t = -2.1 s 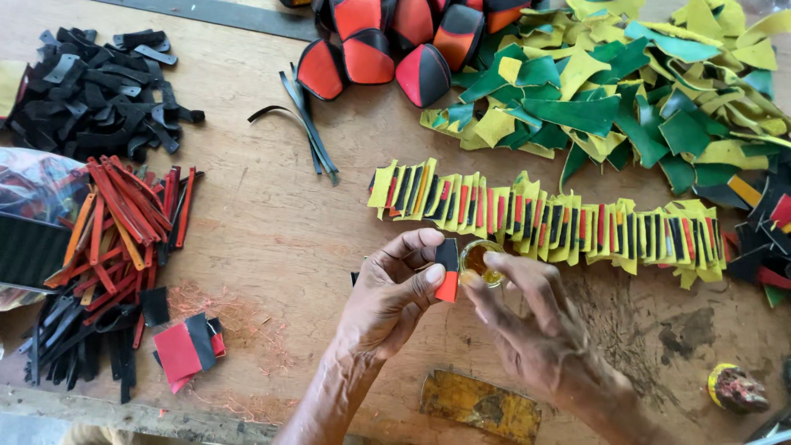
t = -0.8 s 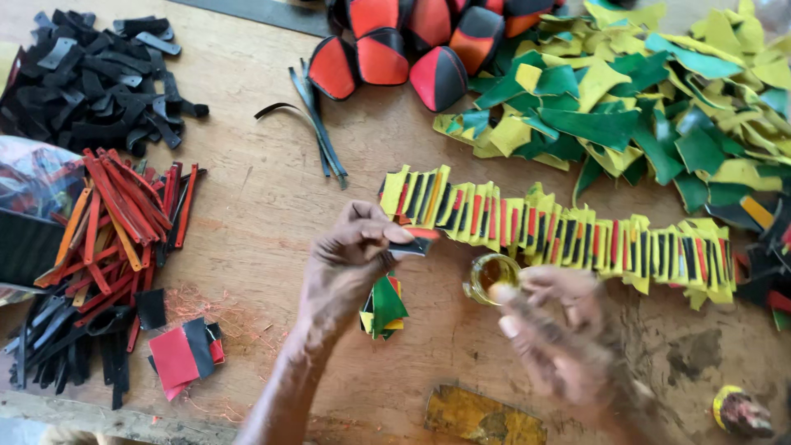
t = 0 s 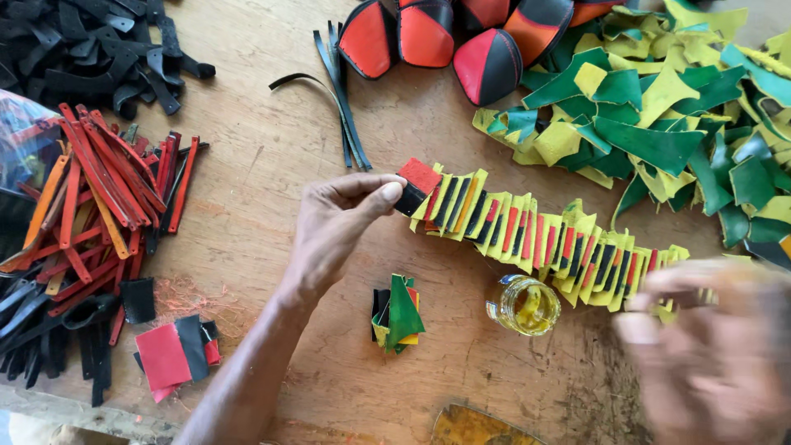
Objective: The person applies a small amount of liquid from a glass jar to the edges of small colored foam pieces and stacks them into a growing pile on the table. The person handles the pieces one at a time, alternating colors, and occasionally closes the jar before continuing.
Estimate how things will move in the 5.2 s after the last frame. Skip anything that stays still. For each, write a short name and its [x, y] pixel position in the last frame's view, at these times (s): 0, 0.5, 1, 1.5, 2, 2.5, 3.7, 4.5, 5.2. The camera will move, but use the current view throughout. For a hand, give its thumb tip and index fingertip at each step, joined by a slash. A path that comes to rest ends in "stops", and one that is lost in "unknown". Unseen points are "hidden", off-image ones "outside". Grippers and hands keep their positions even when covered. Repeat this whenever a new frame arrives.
green and yellow foam piece: [403, 311] [403, 311] [403, 311] [409, 322] [423, 331] [444, 312] [481, 333] [484, 357] [469, 320]
left hand: [397, 190]/[401, 180] [406, 192]/[405, 178] [404, 207]/[402, 189] [414, 327]/[409, 283] [422, 328]/[420, 307] [443, 326]/[444, 295] [477, 328]/[484, 295] [483, 351]/[489, 316] [459, 313]/[459, 267]
right hand: [628, 306]/[662, 264] [560, 315]/[591, 268] [556, 332]/[569, 276] [528, 358]/[528, 303] [523, 348]/[516, 298] [568, 376]/[602, 323] [502, 352]/[517, 330] [525, 333]/[537, 354] [493, 411]/[488, 412]

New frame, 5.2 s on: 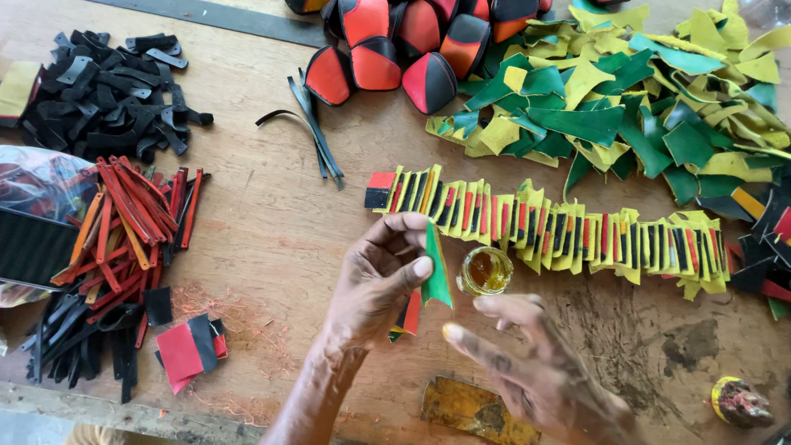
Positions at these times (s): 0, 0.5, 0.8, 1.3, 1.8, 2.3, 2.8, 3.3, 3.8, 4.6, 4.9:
green and yellow foam piece: [435, 268] [385, 204] [376, 186] [379, 170] [375, 181] stops
black and red foam piece: [408, 314] [408, 314] [408, 314] [408, 314] [408, 314] [408, 314] [417, 312] [417, 309] [437, 282] [446, 274] [453, 278]
left hand: [426, 264]/[422, 228] [375, 229]/[376, 215] [373, 199]/[372, 186] [380, 184]/[377, 172] [360, 169]/[354, 143] [405, 281]/[403, 262] [394, 317]/[410, 281] [411, 310]/[411, 295] [428, 278]/[421, 256] [433, 275]/[440, 250] [440, 279]/[446, 250]
right hand: [479, 357]/[456, 338] [492, 285]/[478, 245] [477, 263]/[463, 227] [476, 252]/[468, 213] [496, 266]/[492, 222] [509, 306]/[493, 250] [495, 309]/[483, 267] [501, 298]/[483, 261] [533, 309]/[566, 264] [472, 342]/[463, 303] [465, 338]/[468, 282]

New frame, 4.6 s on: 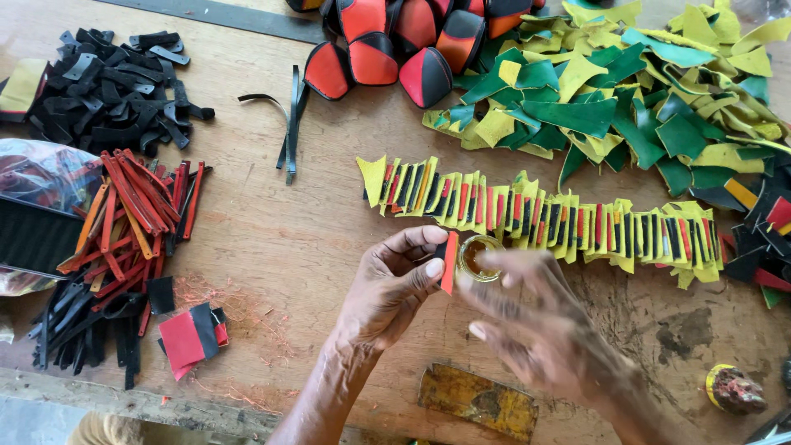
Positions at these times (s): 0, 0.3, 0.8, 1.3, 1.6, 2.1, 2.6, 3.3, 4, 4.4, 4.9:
black and red foam piece: [446, 262] [453, 266] [458, 266] [382, 204] [366, 176] [378, 173] [372, 178] stops
black and yellow foam piece: [404, 300] [404, 300] [404, 300] [404, 300] [404, 300] [404, 300] [404, 300] [402, 297] [440, 266] [449, 269] [450, 261]
left hand: [433, 262]/[440, 237] [440, 266]/[445, 238] [445, 267]/[449, 236] [387, 225]/[382, 209] [366, 182]/[368, 171] [373, 179]/[370, 165] [388, 223]/[392, 214] [402, 297]/[400, 282] [435, 269]/[435, 239] [441, 272]/[443, 241] [442, 266]/[445, 236]
right hand: [473, 328]/[463, 287] [466, 324]/[467, 266] [473, 281]/[476, 255] [504, 259]/[523, 179] [497, 245]/[511, 168] [496, 251]/[503, 178] [512, 287]/[495, 228] [498, 296]/[484, 251] [485, 331]/[493, 250] [473, 333]/[479, 253] [466, 325]/[467, 273]

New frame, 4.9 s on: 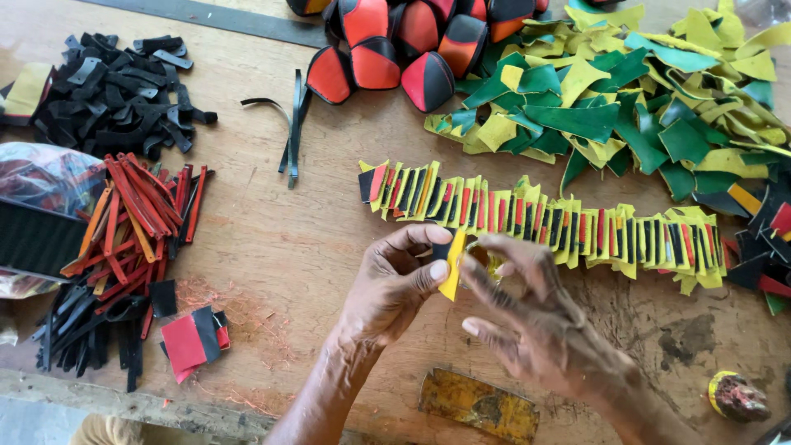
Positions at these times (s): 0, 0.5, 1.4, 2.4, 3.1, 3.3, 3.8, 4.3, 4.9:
black and yellow foam piece: [449, 262] [445, 257] [418, 244] [372, 177] [358, 188] stops
long green and yellow foam piece: [400, 311] [400, 311] [400, 311] [400, 311] [400, 311] [403, 303] [407, 305] [423, 286] [436, 274]
left hand: [439, 267]/[443, 238] [435, 261]/[438, 232] [420, 267]/[416, 252] [371, 185]/[372, 168] [389, 312]/[386, 296] [386, 318]/[391, 295] [374, 316]/[389, 310] [404, 280]/[418, 274] [417, 278]/[427, 257]
right hand: [465, 327]/[464, 274] [480, 304]/[461, 297] [496, 264]/[504, 212] [492, 254]/[494, 195] [494, 313]/[473, 260] [500, 304]/[477, 263] [496, 299]/[482, 260] [534, 303]/[558, 261] [451, 330]/[468, 242]

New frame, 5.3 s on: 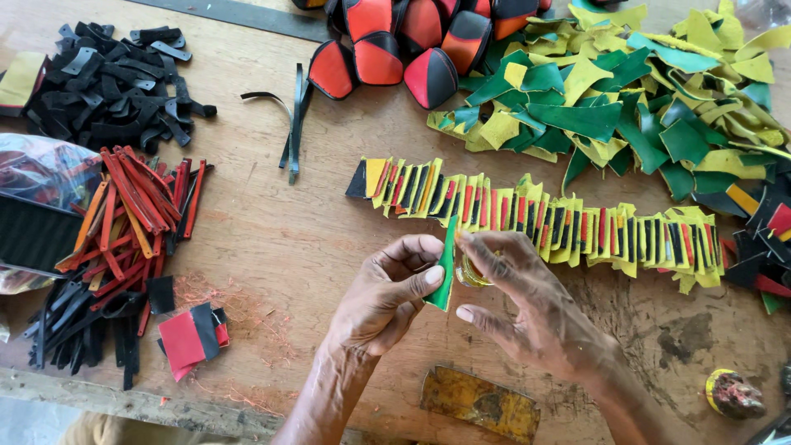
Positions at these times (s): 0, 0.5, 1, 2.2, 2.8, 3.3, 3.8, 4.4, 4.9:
long green and yellow foam piece: [445, 265] [447, 264] [441, 256] [456, 272] [452, 256] [397, 246] [406, 240] [364, 170] [366, 159]
left hand: [434, 272]/[436, 247] [433, 268]/[440, 243] [430, 264]/[434, 237] [445, 275]/[454, 245] [441, 262]/[445, 230] [398, 265]/[391, 255] [394, 276]/[415, 268] [366, 177]/[365, 155] [369, 168]/[363, 152]
right hand: [460, 321]/[466, 242] [464, 312]/[462, 258] [494, 297]/[458, 288] [492, 244]/[488, 217] [484, 297]/[453, 283] [489, 296]/[481, 257] [427, 244]/[432, 164] [434, 215]/[450, 130] [475, 227]/[487, 145]

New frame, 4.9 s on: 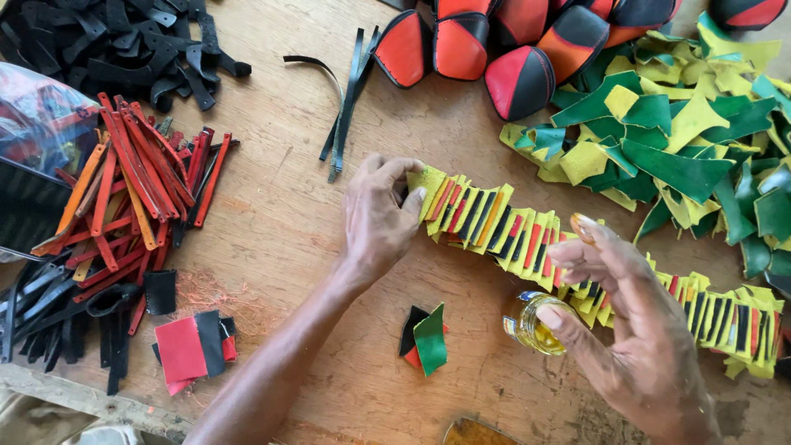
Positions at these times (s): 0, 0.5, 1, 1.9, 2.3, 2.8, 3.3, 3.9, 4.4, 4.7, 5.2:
long green and yellow foam piece: [425, 188] [429, 197] [434, 229] stops
green foam piece with yellow back: [430, 340] [430, 340] [432, 352] [481, 343] [501, 361] [506, 365] [498, 337] [499, 333] [511, 361] [507, 368] [511, 372]
left hand: [420, 191]/[417, 172] [406, 213]/[426, 193] [430, 351]/[424, 333] [487, 364]/[486, 319] [499, 389]/[509, 333] [504, 395]/[517, 333] [499, 365]/[506, 305] [502, 367]/[509, 305] [507, 394]/[525, 329] [505, 400]/[517, 334] [507, 400]/[526, 340]
right hand: [549, 314]/[591, 223] [586, 355]/[615, 283] [539, 378]/[539, 319] [586, 428]/[606, 385] [528, 439]/[591, 367] [518, 438]/[571, 359] [521, 424]/[541, 436] [512, 401]/[524, 405] [558, 370]/[559, 406] [563, 363]/[578, 360] [545, 379]/[574, 369]

